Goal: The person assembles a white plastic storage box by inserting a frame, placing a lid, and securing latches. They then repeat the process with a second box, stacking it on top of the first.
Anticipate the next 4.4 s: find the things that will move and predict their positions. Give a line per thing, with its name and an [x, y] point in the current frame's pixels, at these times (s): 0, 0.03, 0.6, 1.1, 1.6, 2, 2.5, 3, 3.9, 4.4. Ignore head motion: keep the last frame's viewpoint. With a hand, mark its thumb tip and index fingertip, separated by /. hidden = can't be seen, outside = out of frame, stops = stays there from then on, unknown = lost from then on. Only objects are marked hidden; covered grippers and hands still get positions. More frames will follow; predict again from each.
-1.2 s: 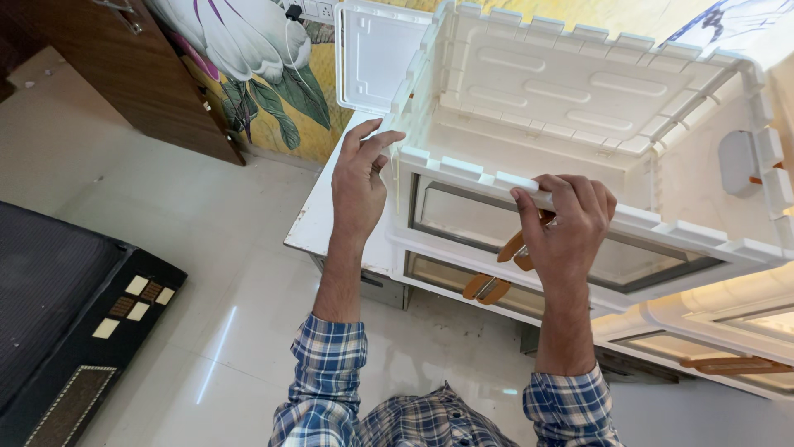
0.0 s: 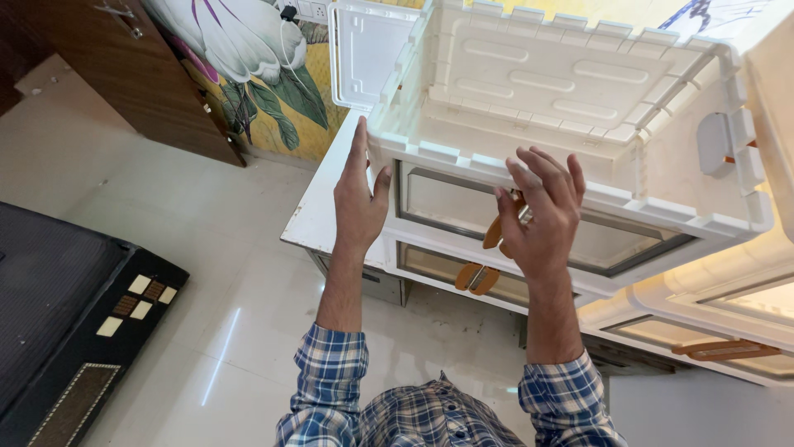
left hand: [389, 167]/[360, 121] [389, 171]/[357, 126] [381, 262]/[362, 231] [353, 306]/[344, 281] [258, 301]/[240, 278] [176, 313]/[160, 292] [135, 275]/[118, 259] [138, 197]/[124, 184] [232, 100]/[238, 89] [282, 94]/[294, 88]
right hand: [501, 189]/[510, 169] [500, 194]/[507, 176] [481, 272]/[488, 251] [418, 302]/[416, 275] [324, 276]/[320, 247] [251, 262]/[255, 244] [208, 219]/[213, 210] [223, 156]/[225, 149] [300, 127]/[309, 122] [340, 117]/[351, 114]

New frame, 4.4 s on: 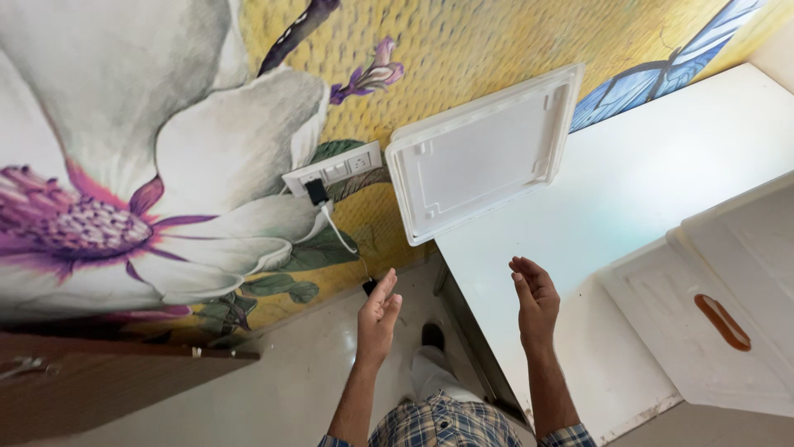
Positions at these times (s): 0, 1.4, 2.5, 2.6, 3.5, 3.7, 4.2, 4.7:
white rectangular plastic frame: [484, 151] [497, 138] [499, 287] [511, 310] outside outside outside outside
left hand: [398, 296]/[390, 271] [451, 192]/[444, 177] [436, 292]/[436, 266] [438, 304]/[439, 277] [598, 403]/[611, 397] [669, 441]/[680, 439] outside outside
right hand: [518, 274]/[520, 259] [516, 159]/[510, 142] [543, 286]/[537, 261] [550, 304]/[544, 279] outside outside outside outside

